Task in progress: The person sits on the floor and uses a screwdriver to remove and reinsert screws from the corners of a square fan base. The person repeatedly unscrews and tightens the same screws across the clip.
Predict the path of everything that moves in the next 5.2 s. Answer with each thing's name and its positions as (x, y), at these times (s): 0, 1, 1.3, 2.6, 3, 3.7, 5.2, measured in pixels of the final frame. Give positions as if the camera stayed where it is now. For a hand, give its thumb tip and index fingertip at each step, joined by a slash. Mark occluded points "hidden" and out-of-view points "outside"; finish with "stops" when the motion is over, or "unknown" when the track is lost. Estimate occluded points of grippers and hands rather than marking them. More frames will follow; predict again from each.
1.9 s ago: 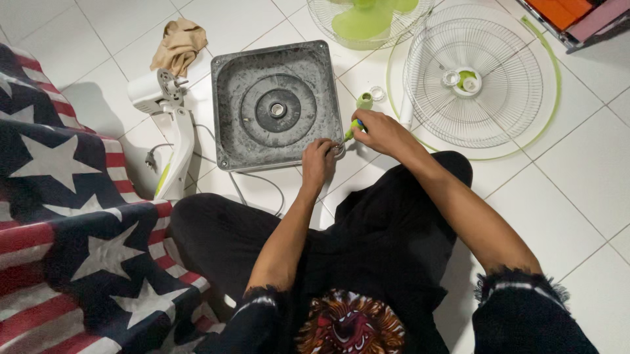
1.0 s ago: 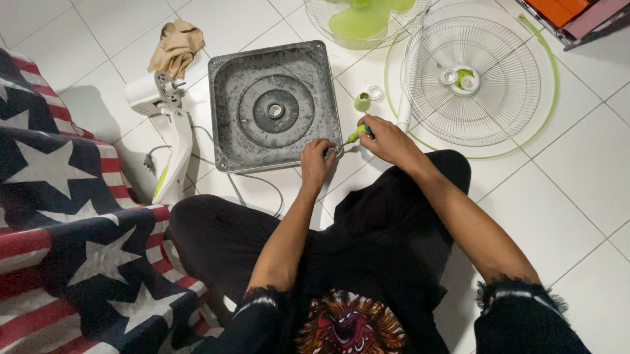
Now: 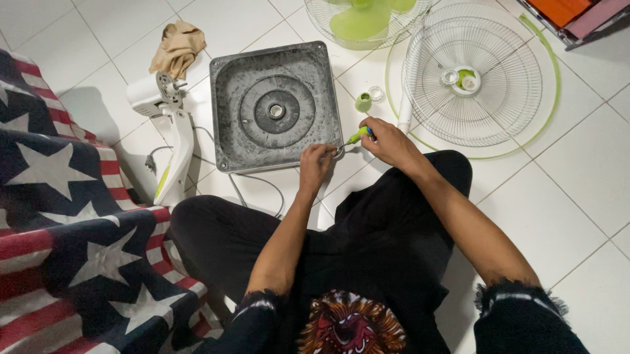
green-handled screwdriver: (356, 137) (377, 132) (381, 125) (367, 142) (370, 145) (363, 151) (358, 144)
left hand: (334, 153)/(335, 149) (335, 151)/(335, 145) (326, 140)/(326, 137) (315, 138)/(316, 130) (318, 141)/(320, 135) (320, 135)/(326, 133) (334, 161)/(324, 145)
right hand: (362, 137)/(363, 127) (388, 131)/(389, 122) (404, 126)/(401, 119) (391, 150)/(391, 136) (394, 145)/(390, 150) (373, 163)/(378, 145) (364, 146)/(367, 137)

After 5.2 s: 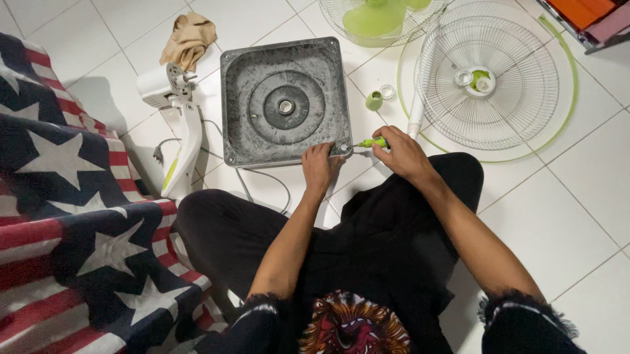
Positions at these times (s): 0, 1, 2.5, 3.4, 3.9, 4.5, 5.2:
green-handled screwdriver: (367, 144) (363, 141) (347, 130) (348, 128) (349, 131) (352, 132) (356, 130)
left hand: (341, 160)/(333, 144) (342, 160)/(333, 144) (342, 156)/(334, 143) (342, 156)/(334, 143) (330, 159)/(326, 142) stops
right hand: (374, 146)/(376, 137) (364, 143)/(369, 134) (340, 132)/(351, 120) (344, 135)/(351, 118) (353, 137)/(348, 121) (350, 134)/(343, 123) (348, 127)/(368, 115)

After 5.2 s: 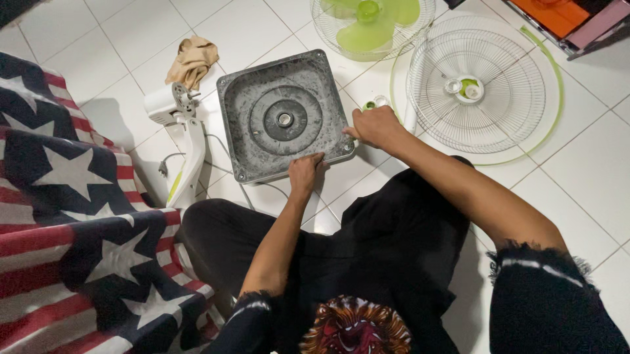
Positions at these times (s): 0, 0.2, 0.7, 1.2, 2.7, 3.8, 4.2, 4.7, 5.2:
right hand: (343, 132)/(362, 120) (350, 140)/(350, 118) (342, 137)/(351, 113) (348, 139)/(352, 119) (349, 139)/(350, 113) (346, 134)/(356, 114) (348, 136)/(363, 126) (352, 138)/(347, 131) (344, 138)/(356, 126)

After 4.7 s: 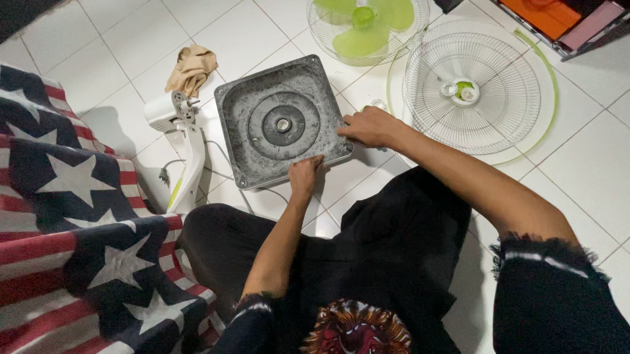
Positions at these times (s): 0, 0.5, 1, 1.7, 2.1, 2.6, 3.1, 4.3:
green-handled screwdriver: (348, 135) (347, 136) (346, 136) (349, 140) (351, 147) (353, 154) (354, 159) (351, 150)
left hand: (326, 164)/(321, 160) (325, 164)/(322, 157) (330, 170)/(323, 150) (328, 163)/(325, 146) (332, 169)/(325, 148) (336, 163)/(329, 147) stops
right hand: (349, 141)/(345, 134) (341, 140)/(354, 129) (350, 138)/(349, 136) (349, 141)/(355, 137) (350, 151)/(356, 145) (357, 151)/(361, 151) (353, 168)/(370, 147) (356, 152)/(358, 150)

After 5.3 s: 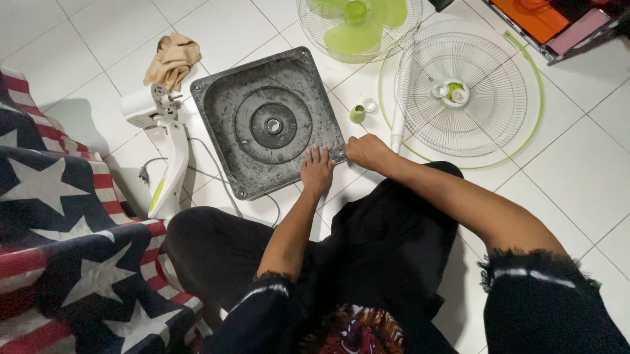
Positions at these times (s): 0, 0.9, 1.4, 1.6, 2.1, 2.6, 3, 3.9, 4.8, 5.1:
right hand: (354, 151)/(357, 150) (354, 155)/(364, 152) (349, 156)/(351, 150) (355, 156)/(360, 155) (354, 159)/(359, 150) (357, 156)/(361, 158) (355, 157)/(358, 155) (351, 162)/(356, 163) (355, 162)/(355, 156) (355, 158)/(358, 154)

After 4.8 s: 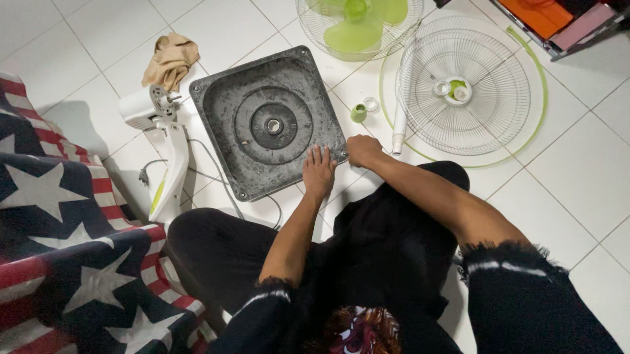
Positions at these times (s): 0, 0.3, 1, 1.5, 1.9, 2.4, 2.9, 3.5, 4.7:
square dark grey fan base: (272, 123) (271, 122) (270, 120) (273, 121) (281, 120) (286, 120) (289, 118) (281, 121) (278, 119)
green-handled screwdriver: (349, 155) (351, 155) (365, 143) (391, 131) (390, 137) (387, 143) (390, 141) (391, 133) (364, 124)
small grey foot piece: hidden hidden hidden (380, 147) (380, 147) (380, 147) (380, 147) (380, 147) (351, 134)
left hand: (334, 162)/(325, 146) (335, 161)/(325, 145) (333, 160)/(326, 145) (333, 159)/(323, 145) (335, 151)/(327, 138) (264, 176)/(272, 168) (263, 197)/(278, 173) (298, 195)/(299, 173) (332, 142)/(331, 127)
right hand: (357, 161)/(357, 155) (357, 157)/(360, 153) (361, 151)/(377, 150) (388, 142)/(396, 146) (389, 145)/(393, 143) (385, 151)/(391, 149) (390, 149)/(395, 147) (385, 141)/(391, 142) (356, 132)/(361, 141)

